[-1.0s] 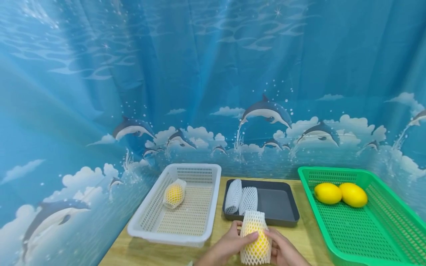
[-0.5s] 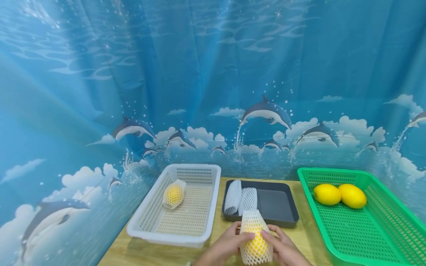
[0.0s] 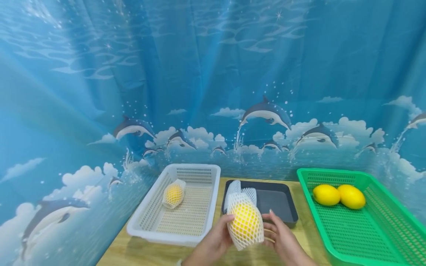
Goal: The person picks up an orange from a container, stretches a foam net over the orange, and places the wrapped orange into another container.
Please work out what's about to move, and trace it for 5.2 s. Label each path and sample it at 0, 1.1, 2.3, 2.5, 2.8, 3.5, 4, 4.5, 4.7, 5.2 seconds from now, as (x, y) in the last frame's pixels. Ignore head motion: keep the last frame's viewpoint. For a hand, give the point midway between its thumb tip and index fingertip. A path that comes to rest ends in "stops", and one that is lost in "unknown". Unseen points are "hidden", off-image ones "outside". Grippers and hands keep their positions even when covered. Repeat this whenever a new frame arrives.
orange in white foam net: (245, 222) (185, 170) (200, 191) (201, 192) (200, 191) (196, 192) stops
left hand: (238, 213) (179, 162) (199, 185) (200, 185) (200, 185) (197, 179) (213, 176) (243, 184) (260, 195) (306, 222)
right hand: (264, 213) (199, 229) (199, 233) (199, 233) (199, 233) (204, 232) (239, 223) (272, 207) (288, 199) (317, 182)

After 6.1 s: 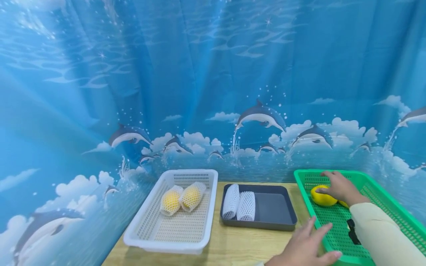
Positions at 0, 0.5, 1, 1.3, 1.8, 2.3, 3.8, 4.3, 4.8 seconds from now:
yellow orange: (324, 196) (322, 195) (320, 195) (321, 195) (319, 196) hidden (327, 191) (324, 197) (314, 205)
left hand: (336, 238) (341, 246) (340, 248) (339, 247) (339, 247) (339, 247) (336, 243) (334, 239) (298, 212)
right hand: (319, 185) (315, 192) (316, 196) stops

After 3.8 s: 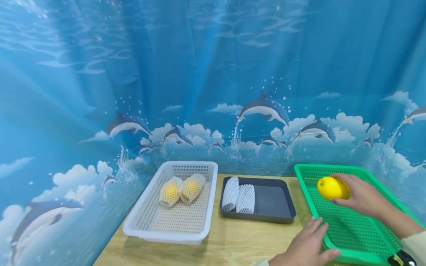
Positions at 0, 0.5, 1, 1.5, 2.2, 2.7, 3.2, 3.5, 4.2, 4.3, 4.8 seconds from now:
yellow orange: (332, 188) (330, 195) (320, 202) (295, 212) (265, 227) (259, 248) (255, 252) stops
left hand: (335, 238) (333, 234) (299, 207) (284, 205) (264, 220) (258, 242) (255, 247) stops
right hand: (330, 189) (328, 194) (319, 202) (296, 209) (268, 223) (261, 242) (258, 249) (259, 249) (258, 220) (256, 215) (254, 201)

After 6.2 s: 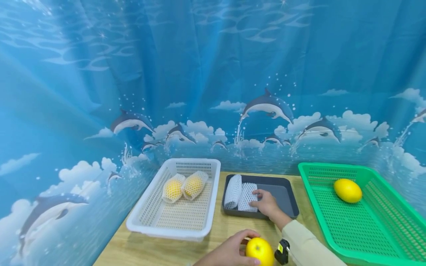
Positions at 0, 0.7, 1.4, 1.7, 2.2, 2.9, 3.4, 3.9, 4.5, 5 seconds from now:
white foam net: (248, 197) (252, 195) (268, 189) (269, 188) (264, 192) (259, 205) (258, 212) (253, 208) (255, 210) (254, 216)
white foam net: (233, 191) (233, 191) (245, 187) (257, 190) stops
left hand: (258, 248) (258, 249) (259, 249) (259, 249) (256, 240) (243, 190) (244, 198) (244, 199) (250, 203) (249, 208)
right hand: (251, 199) (261, 197) (273, 188) (275, 187) (274, 192) (268, 203) (263, 199) (275, 189) (262, 199) (262, 208)

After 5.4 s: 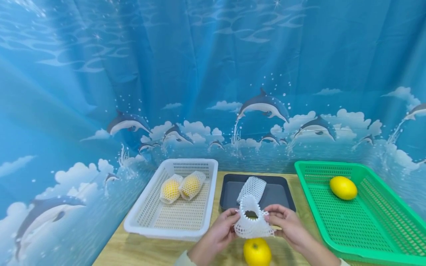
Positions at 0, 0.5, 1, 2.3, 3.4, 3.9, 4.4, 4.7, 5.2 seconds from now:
yellow orange: (257, 252) (257, 252) (257, 252) (257, 252) (259, 252) (259, 252) (258, 251) (257, 246) (255, 231)
white foam net: (252, 219) (255, 232) (257, 238) (256, 246) (258, 248) (259, 250) (258, 249) (257, 246) (255, 231)
left hand: (241, 213) (244, 225) (244, 233) (240, 245) (256, 252) (255, 258) (255, 254) (256, 245) (250, 227)
right hand: (263, 214) (266, 228) (269, 238) (273, 249) (272, 246) (271, 247) (267, 249) (266, 247) (263, 229)

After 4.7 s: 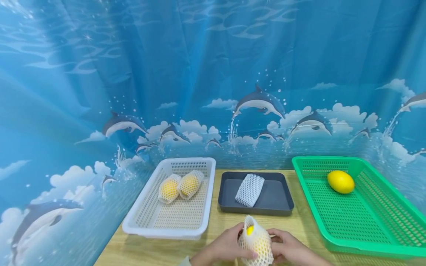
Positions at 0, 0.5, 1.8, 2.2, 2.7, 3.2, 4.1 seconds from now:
yellow orange: (256, 243) (253, 228) (255, 231) (255, 231) (255, 231) (251, 229) (250, 228)
white foam net: (256, 242) (253, 228) (255, 231) (255, 232) (255, 231) (251, 230) (250, 229)
left hand: (255, 242) (249, 224) (246, 218) (242, 214) stops
right hand: (265, 243) (262, 226) (259, 221) (260, 218) (264, 218) (261, 219) (259, 218)

